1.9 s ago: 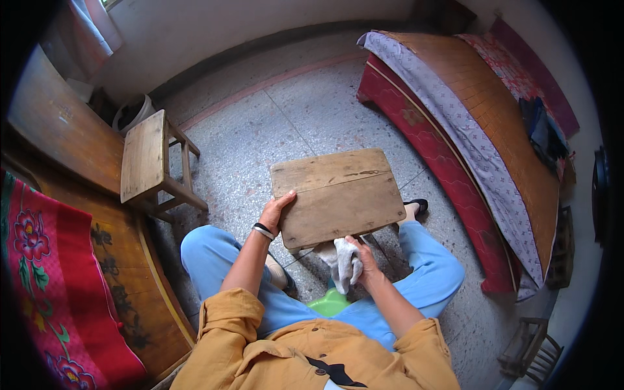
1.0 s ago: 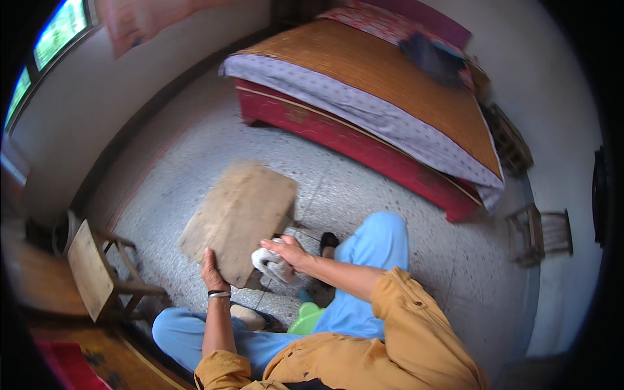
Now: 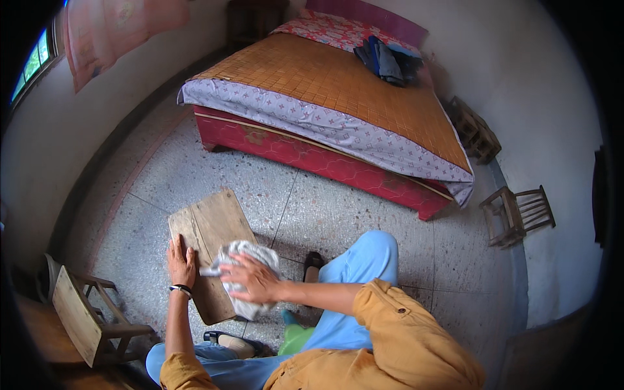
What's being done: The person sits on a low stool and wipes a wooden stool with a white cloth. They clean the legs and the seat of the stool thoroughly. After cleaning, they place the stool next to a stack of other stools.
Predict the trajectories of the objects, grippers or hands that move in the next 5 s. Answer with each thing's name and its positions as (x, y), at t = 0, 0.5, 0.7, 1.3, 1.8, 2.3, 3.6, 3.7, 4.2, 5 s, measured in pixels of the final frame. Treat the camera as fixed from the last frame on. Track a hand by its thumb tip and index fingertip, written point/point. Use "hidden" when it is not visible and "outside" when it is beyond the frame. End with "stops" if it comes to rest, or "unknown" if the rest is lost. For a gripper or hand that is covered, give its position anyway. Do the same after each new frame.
wooden stool: (216, 253) (225, 257) (224, 256) (220, 257) (237, 262) stops
white cloth: (248, 278) (237, 252) (256, 283) (245, 271) (234, 231) (232, 255) (243, 266) (255, 270) (251, 270) (249, 246)
left hand: (187, 249)/(177, 236) (191, 248)/(180, 233) (193, 249)/(181, 234) (190, 249)/(172, 238) (200, 255)/(187, 249) (195, 260)/(189, 255) (229, 275)/(221, 272) (227, 273)/(223, 273) (238, 277)/(224, 266) (217, 272)/(193, 259)
right hand: (232, 291)/(223, 275) (221, 267)/(213, 248) (243, 298)/(231, 283) (233, 288)/(222, 271) (215, 245)/(211, 229) (219, 270)/(210, 257) (244, 254)/(236, 233) (254, 251)/(249, 238) (262, 225)/(261, 215) (249, 247)/(250, 224)

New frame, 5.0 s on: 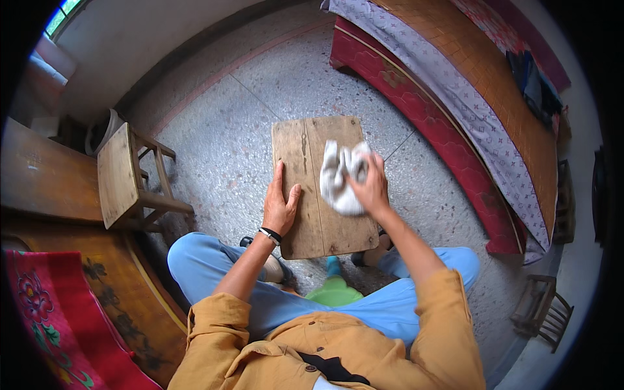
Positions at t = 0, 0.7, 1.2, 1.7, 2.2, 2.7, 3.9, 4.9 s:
white cloth: (344, 176) (356, 205) (353, 196) (341, 130) (361, 241) (340, 136) (305, 173) (303, 210)
left hand: (298, 187)/(279, 162) (302, 187)/(281, 161) (299, 186)/(279, 162) (300, 185)/(279, 159) (304, 186)/(283, 160) (299, 184)/(281, 160) (295, 195)/(294, 170) (288, 226)/(289, 199)
right hand: (344, 177)/(357, 156) (360, 201)/(369, 178) (355, 196)/(367, 172) (343, 131)/(354, 115) (365, 241)/(376, 211) (343, 140)/(353, 119) (348, 163)/(355, 145) (341, 165)/(353, 149)

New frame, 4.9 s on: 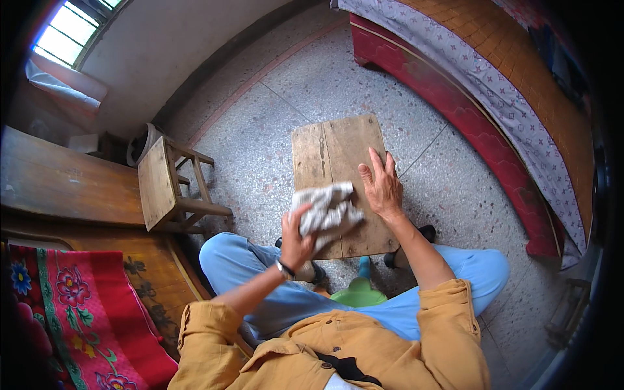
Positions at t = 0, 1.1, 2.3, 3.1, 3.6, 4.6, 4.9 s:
white cloth: (325, 213) (315, 138) (323, 209) (322, 200) (322, 188) (326, 229) (327, 139)
left hand: (312, 227)/(310, 202) (307, 154)/(300, 135) (311, 227)/(305, 201) (313, 214)/(303, 190) (312, 207)/(304, 182) (319, 244)/(311, 217) (324, 153)/(314, 131)

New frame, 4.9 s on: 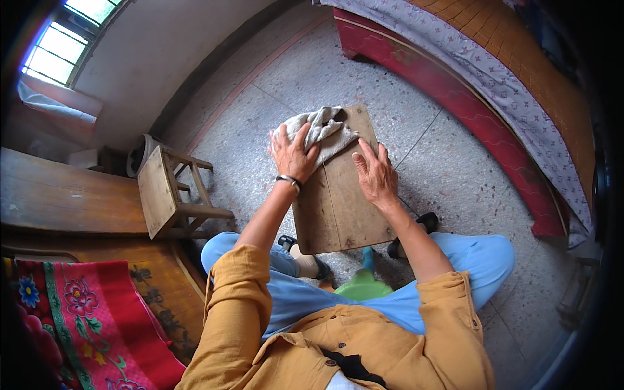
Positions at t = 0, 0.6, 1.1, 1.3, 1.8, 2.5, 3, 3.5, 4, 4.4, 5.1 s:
white cloth: (317, 135) (319, 181) (322, 209) (329, 210) (320, 190) (318, 159) (314, 146) (321, 216) (329, 197) (345, 211) (378, 187)
left hand: (315, 148)/(304, 128) (340, 193)/(344, 163) (351, 231)/(346, 210) (351, 223)/(348, 201) (359, 206)/(355, 186) (325, 177)/(317, 154) (309, 163)/(299, 144) (321, 237)/(311, 213) (349, 206)/(337, 165) (289, 178)/(283, 165) (315, 184)/(293, 164)
right hand: (353, 156)/(362, 141) (366, 156)/(367, 139) (365, 157)/(366, 157) (366, 155)/(365, 159) (376, 154)/(373, 147) (368, 156)/(371, 144) (363, 156)/(366, 147) (363, 157)/(364, 152) (366, 176)/(369, 152) (340, 236)/(333, 214) (374, 201)/(391, 165)

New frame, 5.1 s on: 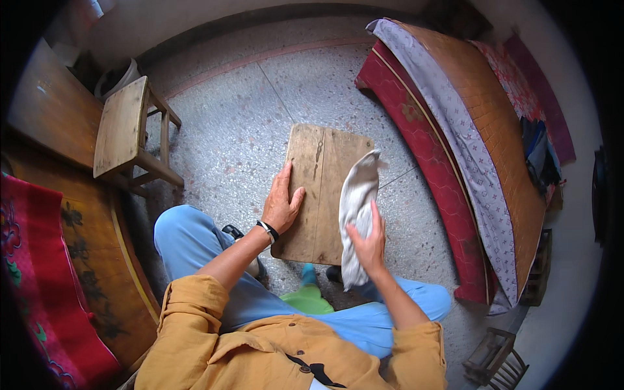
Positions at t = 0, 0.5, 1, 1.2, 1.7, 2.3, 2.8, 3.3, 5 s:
white cloth: (358, 214) (362, 163) (330, 199) (335, 154) (319, 207) (318, 222) (336, 167) (338, 184) (350, 163)
left hand: (302, 189)/(289, 162) (301, 187)/(288, 160) (295, 185)/(288, 162) (295, 182)/(289, 160) (286, 180)/(284, 170) (286, 182)/(289, 174) (286, 178)/(282, 161) (298, 187)/(286, 164) (303, 189)/(282, 163)
right hand: (350, 225)/(377, 200) (355, 151)/(373, 134) (312, 206)/(319, 181) (314, 148)/(324, 128) (299, 220)/(304, 195) (295, 244)/(300, 219) (311, 162)/(322, 141) (328, 183)/(334, 162) (337, 150)/(349, 129)

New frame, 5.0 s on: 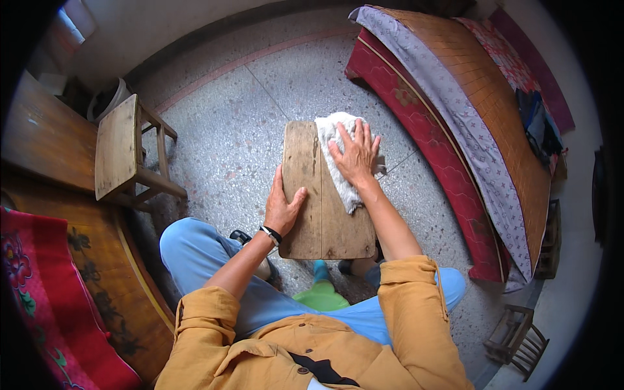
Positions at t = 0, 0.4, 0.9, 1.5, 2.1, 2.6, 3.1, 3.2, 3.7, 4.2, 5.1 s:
white cloth: (346, 156) (321, 204) (320, 191) (307, 174) (306, 217) (302, 188) (298, 160) (296, 158) (296, 204) (299, 235) (300, 224)
left hand: (302, 188)/(279, 165) (283, 184)/(285, 174) (275, 185)/(277, 172) (311, 186)/(297, 156) (304, 233)/(298, 200) (301, 187)/(288, 158) (300, 156)/(285, 131) (299, 154)/(284, 130) (300, 202)/(284, 170) (299, 241)/(285, 207) (298, 229)/(285, 197)
right hand: (331, 144)/(340, 122) (301, 220)/(302, 194) (298, 206)/(300, 180) (309, 163)/(312, 146) (364, 162)/(363, 149) (357, 165)/(361, 151) (351, 165)/(357, 149) stops

